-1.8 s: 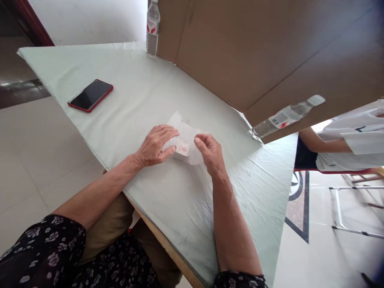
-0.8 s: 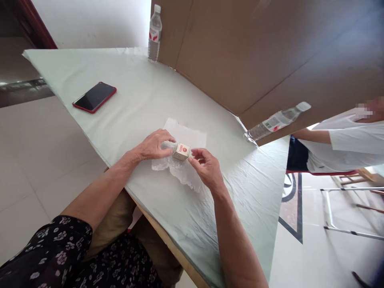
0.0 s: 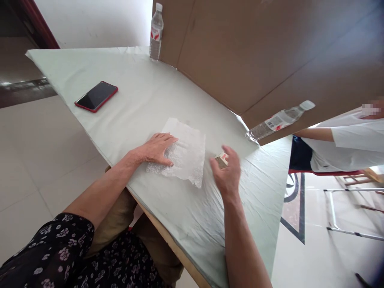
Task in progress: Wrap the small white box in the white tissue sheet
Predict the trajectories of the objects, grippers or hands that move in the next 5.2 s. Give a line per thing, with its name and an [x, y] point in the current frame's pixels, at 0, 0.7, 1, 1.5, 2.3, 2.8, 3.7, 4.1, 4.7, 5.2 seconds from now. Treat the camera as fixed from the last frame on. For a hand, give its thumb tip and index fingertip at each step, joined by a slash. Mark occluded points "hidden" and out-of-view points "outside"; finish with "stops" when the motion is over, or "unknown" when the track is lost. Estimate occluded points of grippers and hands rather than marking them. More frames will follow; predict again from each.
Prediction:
small white box with red logo: [222, 161] [222, 161] [222, 161] [206, 157] [179, 151] stops
white tissue sheet: [179, 153] [179, 153] [179, 153] [179, 153] [179, 153] [179, 153] [179, 153] [182, 147] [182, 141] [181, 143]
left hand: [171, 164]/[178, 141] [172, 155]/[173, 138] [170, 167]/[174, 145] [167, 169]/[174, 143] [168, 169]/[173, 141] [167, 169]/[174, 142] [169, 154]/[171, 137] [175, 154]/[177, 142] [178, 146]/[175, 147] [177, 148]/[173, 149]
right hand: [208, 158]/[217, 146] [174, 172]/[183, 150] [174, 173]/[183, 149] [208, 156]/[212, 144] [179, 158]/[178, 143] [179, 157]/[181, 143] [175, 176]/[174, 169] [185, 161]/[181, 163] [184, 145]/[185, 149] [184, 148]/[184, 152]

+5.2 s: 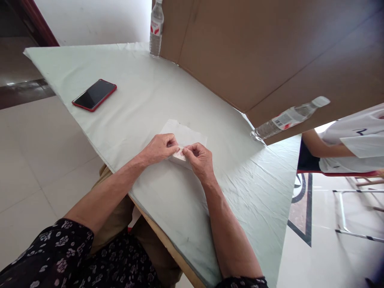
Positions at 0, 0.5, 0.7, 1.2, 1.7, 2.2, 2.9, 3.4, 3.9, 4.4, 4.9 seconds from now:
white tissue sheet: [182, 143] [184, 146] [182, 146] [181, 143] [179, 141] [179, 141] [185, 140] [188, 145] stops
left hand: [177, 149]/[173, 150] [178, 149]/[173, 150] [178, 149]/[174, 150] [169, 150]/[173, 138] [161, 145]/[156, 136] [164, 147]/[160, 145] [175, 147]/[172, 146] [179, 152]/[183, 153] [180, 152]/[184, 153] [181, 153]/[186, 154] [179, 153]/[188, 145]
right hand: [185, 149]/[186, 153] [193, 145]/[192, 147] [189, 149]/[186, 151] [179, 159]/[175, 155] [178, 157]/[175, 154] [178, 157]/[175, 154] [179, 157]/[178, 154] [192, 155]/[187, 157] [197, 160]/[209, 152] [193, 154]/[207, 140] [187, 150]/[202, 137]

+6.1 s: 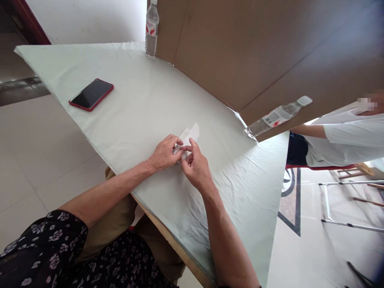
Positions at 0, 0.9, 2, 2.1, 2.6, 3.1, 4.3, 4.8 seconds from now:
white tissue sheet: [188, 142] [188, 143] [185, 155] [184, 159] [180, 161] [184, 155] [179, 158] [179, 157]
left hand: [181, 150]/[181, 147] [180, 155]/[190, 149] [180, 154]/[182, 145] [180, 155]/[179, 149] [170, 162]/[181, 151] [180, 154]/[176, 156] [180, 157]/[187, 152] [179, 156]/[185, 150]
right hand: [182, 159]/[186, 137] [185, 136]/[190, 136] [184, 153]/[181, 152] [182, 158]/[179, 153] [180, 166]/[178, 155] [179, 165]/[185, 148] [181, 159]/[181, 151] [188, 141]/[185, 146]

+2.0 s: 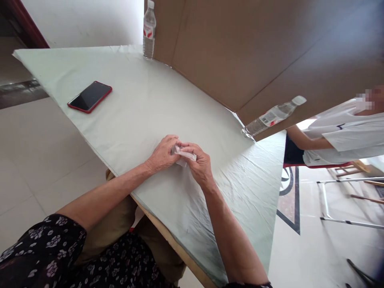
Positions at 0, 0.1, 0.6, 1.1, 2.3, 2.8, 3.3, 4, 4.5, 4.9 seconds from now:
white tissue sheet: [184, 155] [183, 159] [179, 162] [183, 155] [178, 158] [178, 158] [179, 156] [178, 156] [180, 149] [178, 151]
left hand: [179, 154]/[180, 145] [179, 156]/[178, 149] [169, 162]/[180, 152] [179, 155]/[174, 156] [178, 157]/[186, 152] [178, 157]/[183, 150] [178, 151]/[181, 146] [179, 148]/[180, 149] [171, 144]/[172, 132] [172, 156]/[176, 133]
right hand: [182, 153]/[179, 152] [181, 158]/[177, 153] [179, 166]/[176, 155] [178, 165]/[183, 148] [180, 159]/[180, 151] [186, 142]/[183, 146] [183, 144]/[182, 145] [174, 162]/[182, 141] [177, 158]/[188, 138] [177, 160]/[186, 139]

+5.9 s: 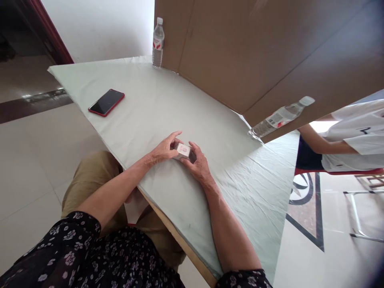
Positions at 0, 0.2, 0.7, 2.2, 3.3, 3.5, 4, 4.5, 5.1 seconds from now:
small white box with red logo: [183, 151] [183, 151] [182, 151] [179, 147] [183, 159] [184, 157] [186, 155] [191, 157] [188, 155]
white tissue sheet: [183, 151] [183, 151] [182, 151] [179, 147] [193, 152] [191, 148] stops
left hand: [175, 154]/[182, 133] [175, 154]/[183, 134] [175, 152]/[182, 134] [177, 155]/[186, 134] [185, 166]/[193, 145] [186, 161]/[188, 138] [190, 163]/[192, 144] [190, 155]/[190, 145] [180, 146]/[177, 148]
right hand: [181, 159]/[187, 142] [180, 159]/[186, 142] [179, 158]/[186, 142] [184, 148]/[180, 151] [214, 135]/[211, 136] [202, 143]/[202, 135] [203, 140]/[202, 141] [201, 138]/[204, 140] [196, 145]/[199, 149]

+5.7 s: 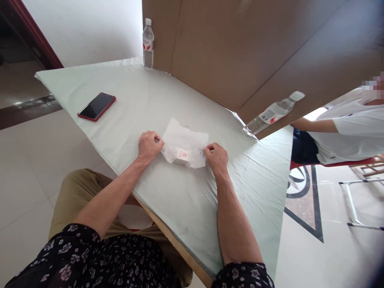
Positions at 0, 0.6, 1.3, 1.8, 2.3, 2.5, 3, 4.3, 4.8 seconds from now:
small white box with red logo: [182, 156] [182, 156] [188, 156] [218, 163] [221, 162] [221, 162] [222, 160] [180, 153] [181, 153]
white tissue sheet: [184, 146] [181, 149] [179, 155] stops
left hand: [159, 141]/[159, 142] [170, 147]/[174, 137] [174, 172]/[179, 146] [173, 171]/[178, 144] [175, 165]/[175, 143] [174, 166]/[174, 143] [173, 167]/[175, 143] [172, 167]/[176, 142] [164, 180]/[172, 167]
right hand: [206, 148]/[206, 150] [192, 161]/[189, 158] [190, 157]/[192, 148] [205, 160]/[209, 150] [179, 175]/[190, 154] [179, 174]/[190, 155] [210, 159]/[216, 149] [182, 160]/[180, 147] [188, 158]/[186, 145]

